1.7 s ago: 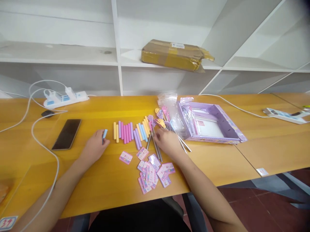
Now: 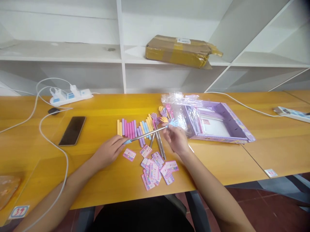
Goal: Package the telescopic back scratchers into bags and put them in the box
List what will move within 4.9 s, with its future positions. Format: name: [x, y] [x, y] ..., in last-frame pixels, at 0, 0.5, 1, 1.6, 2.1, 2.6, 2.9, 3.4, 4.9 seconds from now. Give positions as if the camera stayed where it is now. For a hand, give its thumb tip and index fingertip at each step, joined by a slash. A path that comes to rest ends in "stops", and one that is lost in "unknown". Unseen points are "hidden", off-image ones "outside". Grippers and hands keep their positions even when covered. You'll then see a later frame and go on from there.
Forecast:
light blue handle grip: [126, 142] [124, 140] [126, 143] [133, 148] [126, 145] [126, 147] hidden hidden [123, 138]
blue-claw telescopic back scratcher: [153, 132] [150, 133] [147, 137] [149, 142] [138, 140] [138, 143] [136, 142] [153, 135] [139, 133]
left hand: [123, 145]/[129, 139] [119, 144]/[128, 138] [118, 148]/[129, 143] [127, 150]/[135, 146] [125, 146]/[129, 142] [129, 149]/[131, 143] [122, 145]/[124, 142] [93, 141]/[95, 138] [122, 139]/[125, 135]
right hand: [168, 125]/[163, 126] [164, 128]/[162, 135] [157, 133]/[151, 138] [152, 140]/[146, 140] [153, 140]/[145, 135] [149, 141]/[144, 138] [154, 138]/[147, 137] [215, 134]/[211, 129] [154, 134]/[150, 133]

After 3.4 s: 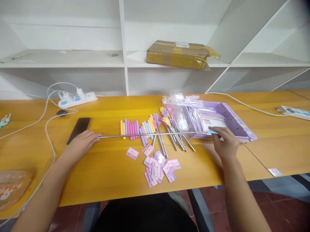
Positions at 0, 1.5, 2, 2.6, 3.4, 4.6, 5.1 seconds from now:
light blue handle grip: hidden [127, 135] [124, 137] [90, 136] [91, 137] [128, 142] [81, 145]
blue-claw telescopic back scratcher: [155, 134] [141, 132] [141, 135] [156, 131] [157, 132] [142, 140] [155, 140]
left hand: [99, 140]/[100, 137] [126, 137]/[128, 134] [122, 138]/[122, 135] [89, 138]/[91, 135] [88, 140]/[90, 136] [128, 144]/[127, 142] [77, 146]/[80, 143]
right hand: [216, 132]/[212, 128] [156, 132]/[153, 131] [161, 134]/[160, 134] [222, 126]/[222, 126] [225, 125]/[224, 127] [159, 140]/[160, 142] [226, 137]/[223, 136]

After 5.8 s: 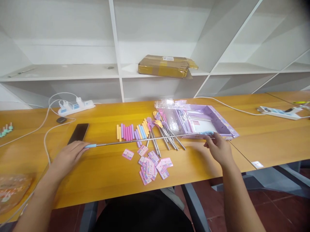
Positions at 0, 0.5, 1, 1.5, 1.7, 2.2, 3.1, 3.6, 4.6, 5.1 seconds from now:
light blue handle grip: [90, 146] [130, 142] [127, 136] [121, 132] [123, 134] [133, 143] [147, 140] [146, 147] [144, 144] [143, 142]
blue-claw telescopic back scratcher: [151, 139] [143, 137] [136, 128] [127, 123] [127, 123] [140, 133] [144, 132] [138, 153] [140, 137] [132, 140]
clear plastic bag: hidden hidden [173, 115] [164, 115] [146, 119] [133, 129] [106, 122] [96, 140] [90, 135] [90, 135]
left hand: [88, 149]/[90, 146] [123, 146]/[127, 140] [126, 138]/[129, 131] [122, 138]/[129, 135] [130, 145]/[132, 141] [138, 154]/[138, 156] [122, 136]/[122, 137] [126, 139]/[127, 138] [121, 134]/[121, 135] [124, 137]/[122, 136]
right hand: [205, 136]/[207, 140] [153, 144]/[159, 128] [173, 112]/[174, 103] [167, 108]/[165, 109] [149, 124]/[148, 124] [141, 135]/[139, 135] [137, 144]/[138, 142] [139, 146]/[136, 142] [143, 138]/[142, 138] [139, 142]/[140, 142]

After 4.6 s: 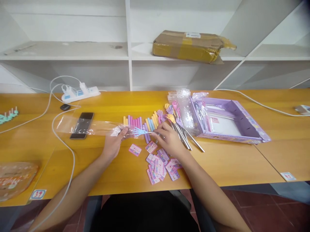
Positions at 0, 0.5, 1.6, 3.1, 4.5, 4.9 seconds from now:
light blue handle grip: [154, 140] [152, 138] [134, 140] [138, 140] [133, 198] [133, 199]
blue-claw telescopic back scratcher: [149, 133] [140, 135] [123, 129] [127, 128] [133, 177] [133, 177]
clear plastic bag: [93, 128] [93, 127] [120, 125] [123, 126] [134, 177] [133, 177]
left hand: [128, 128]/[127, 128] [131, 131]/[129, 130] [140, 141]/[142, 142] [144, 148]/[143, 146] [133, 133]/[131, 143] [133, 133]/[133, 140]
right hand: [153, 134]/[152, 134] [148, 138]/[149, 137] [141, 149]/[146, 143] [145, 143]/[147, 140] [152, 148]/[148, 143] [152, 154]/[151, 144]

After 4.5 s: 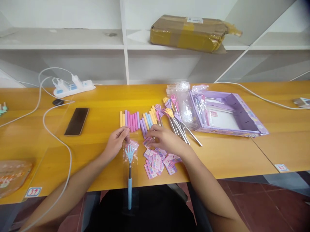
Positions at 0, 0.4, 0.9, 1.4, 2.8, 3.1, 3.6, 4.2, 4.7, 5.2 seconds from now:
light blue handle grip: [130, 194] [129, 195] [129, 195] [129, 195] [128, 197] [128, 197] [128, 195] [126, 196] [125, 197] [152, 165]
blue-claw telescopic back scratcher: [130, 173] [127, 174] [127, 174] [129, 174] [129, 175] [130, 175] [130, 174] [128, 176] [128, 178] [141, 152]
clear plastic bag: [130, 173] [128, 174] [128, 174] [130, 174] [130, 175] [131, 175] [131, 174] [129, 176] [129, 178] [138, 147]
pink label card: [149, 142] [149, 142] [149, 136] [149, 134] [139, 137] [138, 139] [139, 137] [136, 140] [138, 142] [118, 122]
left hand: [129, 128]/[128, 139] [129, 128]/[129, 136] [129, 129]/[130, 137] [134, 135]/[134, 138] [140, 142]/[141, 136] [140, 141]/[141, 136] [140, 140]/[141, 137] [138, 138]/[140, 141] [140, 147]/[141, 145] [131, 133]/[128, 129]
right hand: [149, 144]/[146, 138] [149, 149]/[149, 139] [149, 135]/[146, 130] [152, 133]/[150, 127] [147, 137]/[142, 135] [144, 143]/[138, 138] [147, 141]/[139, 134] [148, 144]/[139, 140] [151, 140]/[146, 144] [143, 150]/[141, 145]

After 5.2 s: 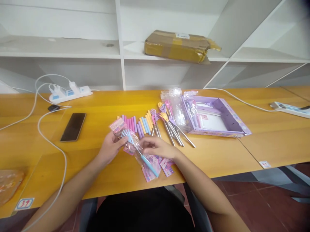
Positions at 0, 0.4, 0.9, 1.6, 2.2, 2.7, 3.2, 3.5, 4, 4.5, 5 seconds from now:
light blue handle grip: [150, 166] [177, 123] [185, 122] [200, 120] stops
blue-claw telescopic back scratcher: [139, 153] [179, 105] [187, 109] [196, 112] stops
clear plastic bag: [136, 149] [179, 101] [188, 105] [195, 109] stops
pink label card: [117, 126] [181, 64] [186, 78] [190, 91] stops
yellow handle grip: [119, 118] [119, 118] [119, 118] [117, 123] [114, 125] [118, 125] [128, 132] [134, 137] stops
yellow-claw telescopic back scratcher: [171, 128] [171, 128] [171, 128] [171, 128] [171, 125] [179, 121] [166, 114] [159, 123] [158, 126] [156, 125] [154, 126]
left hand: [128, 137]/[126, 133] [128, 141]/[132, 131] [126, 135]/[129, 132] [116, 128]/[115, 123] [113, 130]/[112, 132] [118, 129]/[118, 131] [127, 134]/[128, 134] [131, 139]/[133, 138] [132, 141]/[134, 142] [131, 140]/[135, 138] [132, 141]/[135, 139]
right hand: [141, 152]/[139, 148] [179, 109]/[178, 100] unknown

